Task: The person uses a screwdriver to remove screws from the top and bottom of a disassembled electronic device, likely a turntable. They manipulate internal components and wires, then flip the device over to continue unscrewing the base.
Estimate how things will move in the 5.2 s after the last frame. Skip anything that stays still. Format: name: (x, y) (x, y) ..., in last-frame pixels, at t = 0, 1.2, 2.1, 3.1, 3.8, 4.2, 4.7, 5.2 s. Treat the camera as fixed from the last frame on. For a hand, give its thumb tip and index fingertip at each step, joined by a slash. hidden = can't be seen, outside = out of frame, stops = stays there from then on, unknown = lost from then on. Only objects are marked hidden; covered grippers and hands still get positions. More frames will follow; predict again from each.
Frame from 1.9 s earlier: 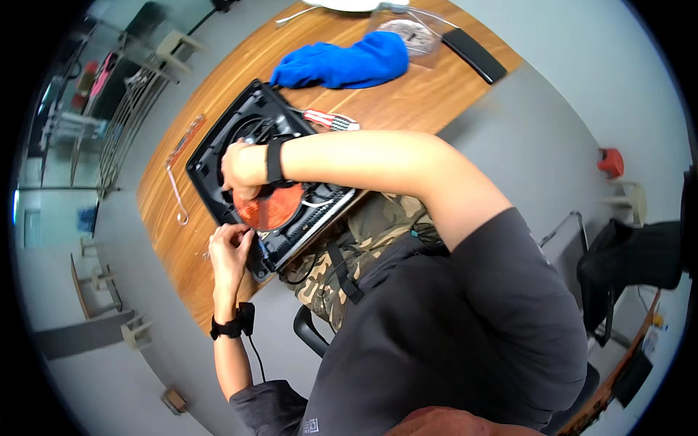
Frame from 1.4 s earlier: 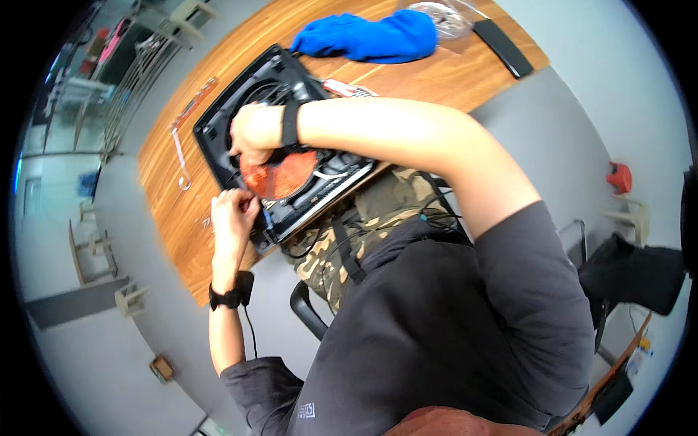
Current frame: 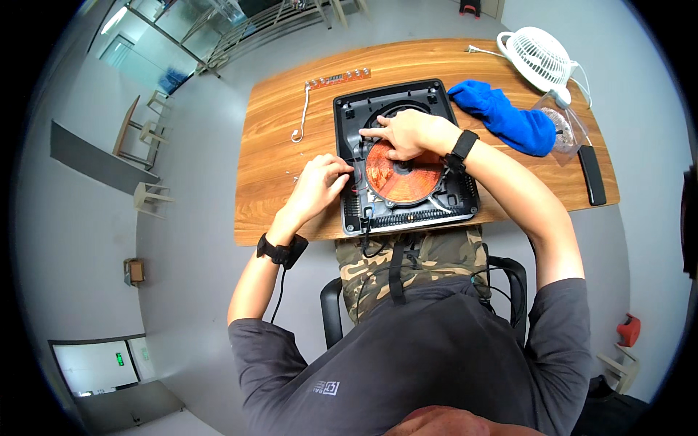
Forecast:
screwdriver with stars-and-stripes handle: (476, 147) (476, 147) (475, 138) (468, 66) (465, 85) (467, 85) (456, 84) (450, 87)
small silver screw: hidden hidden hidden hidden (430, 106) (432, 107) (441, 117) (436, 127)
left hand: (345, 178)/(349, 171) (372, 141)/(386, 131) (313, 174)/(311, 167) (397, 107)/(394, 102) (426, 113)/(425, 107) (430, 112)/(431, 107) (438, 116)/(434, 116) (420, 124)/(426, 105)
right hand: (390, 155)/(364, 133) (436, 123)/(420, 119) (481, 148)/(485, 135) (482, 68)/(484, 55) (478, 89)/(478, 78) (479, 89)/(480, 79) (450, 80)/(455, 61) (443, 82)/(447, 64)

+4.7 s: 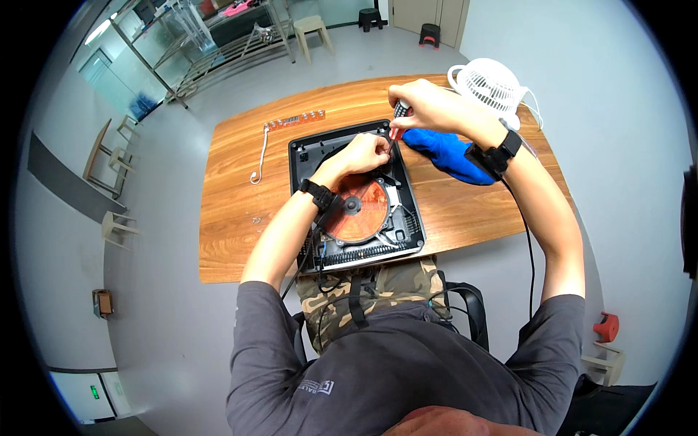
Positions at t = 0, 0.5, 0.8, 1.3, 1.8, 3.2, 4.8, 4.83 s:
screwdriver with stars-and-stripes handle: (396, 131) (391, 133) (390, 133) (383, 132) (383, 132) (372, 135) (382, 131) (380, 131)
small silver screw: (389, 156) (382, 169) (381, 168) (382, 167) (381, 165) (372, 165) (377, 161) (377, 162)
left hand: (387, 155)/(383, 155) (370, 163)/(376, 145) (371, 167)/(376, 146) (367, 166)/(370, 152) stops
right hand: (394, 124)/(399, 104) (388, 126)/(393, 108) (387, 127)/(392, 109) (384, 125)/(380, 105) (376, 109)/(389, 99) (379, 124)/(381, 107) (383, 112)/(391, 99) (385, 115)/(389, 101)

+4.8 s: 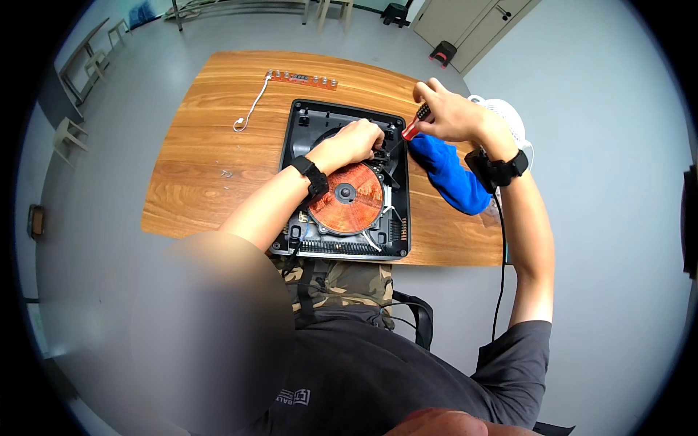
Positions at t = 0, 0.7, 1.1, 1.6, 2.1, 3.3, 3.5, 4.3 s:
left hand: (369, 155)/(374, 146) (369, 155)/(374, 146) (369, 156)/(375, 146) (369, 155)/(375, 146) (370, 155)/(375, 146) (349, 128)/(352, 120) (264, 117)/(264, 111) (225, 169)/(228, 164)
right hand: (417, 115)/(425, 104) (416, 123)/(420, 106) (416, 109)/(434, 109) (415, 110)/(431, 106) (410, 116)/(427, 108) (416, 129)/(431, 121) (414, 128)/(427, 120) (404, 125)/(420, 119)

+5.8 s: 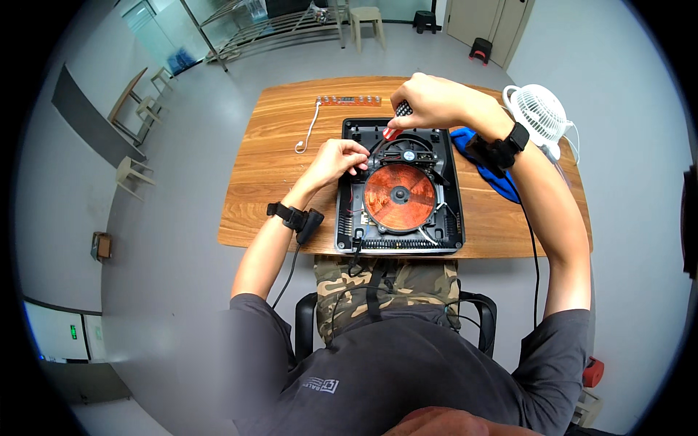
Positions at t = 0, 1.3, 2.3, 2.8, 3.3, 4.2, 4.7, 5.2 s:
left hand: (364, 157)/(366, 155) (370, 157)/(372, 158) (365, 148)/(370, 147) (366, 151)/(371, 149) (366, 151)/(370, 150) (374, 162)/(373, 149) (378, 166)/(379, 151) (377, 167)/(380, 152)

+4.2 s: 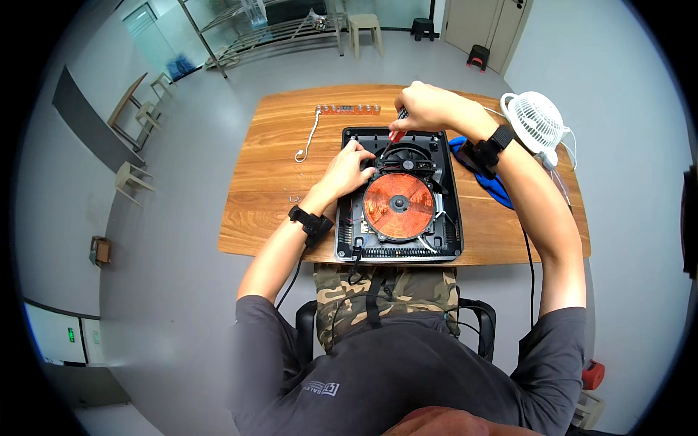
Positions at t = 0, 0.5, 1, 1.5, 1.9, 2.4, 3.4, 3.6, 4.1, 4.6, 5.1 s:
screwdriver with stars-and-stripes handle: (396, 134) (392, 140) (387, 141) (386, 137) (389, 137) (376, 140) (387, 137) (390, 135) (384, 137) stops
right hand: (393, 128)/(407, 112) (389, 136)/(402, 119) (384, 137)/(399, 121) (378, 124)/(391, 115) (385, 126)/(386, 110) (363, 123)/(373, 110) (374, 118)/(401, 115) (381, 121)/(399, 110) (361, 120)/(397, 116) (371, 119)/(396, 110) (379, 131)/(391, 117)

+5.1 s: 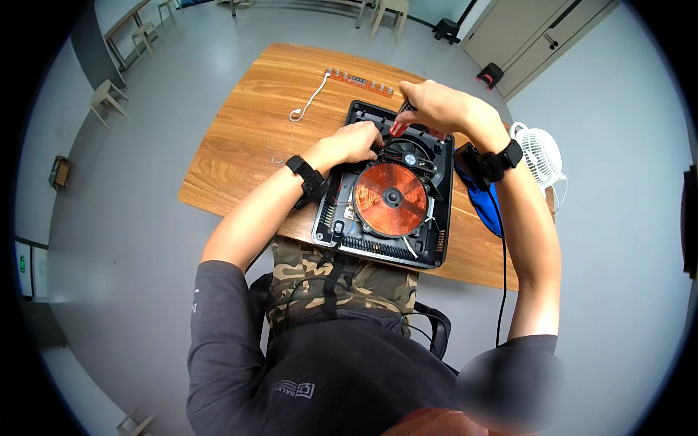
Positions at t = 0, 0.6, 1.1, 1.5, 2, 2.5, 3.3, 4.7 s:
screwdriver with stars-and-stripes handle: (399, 128) (401, 126) (399, 130) (399, 133) (402, 131) (403, 131) (396, 122) (256, 131)
left hand: (373, 158)/(378, 145) (373, 158)/(378, 145) (373, 159)/(377, 145) (372, 158)/(376, 144) (373, 159)/(378, 145) (374, 159)/(378, 145) (402, 136)/(400, 126) (256, 142)/(249, 134)
right hand: (398, 117)/(414, 107) (403, 110)/(418, 111) (401, 121)/(415, 112) (392, 121)/(408, 108) (395, 107)/(427, 116) (401, 126)/(421, 119) (402, 123)/(419, 116) (439, 175)/(446, 173)

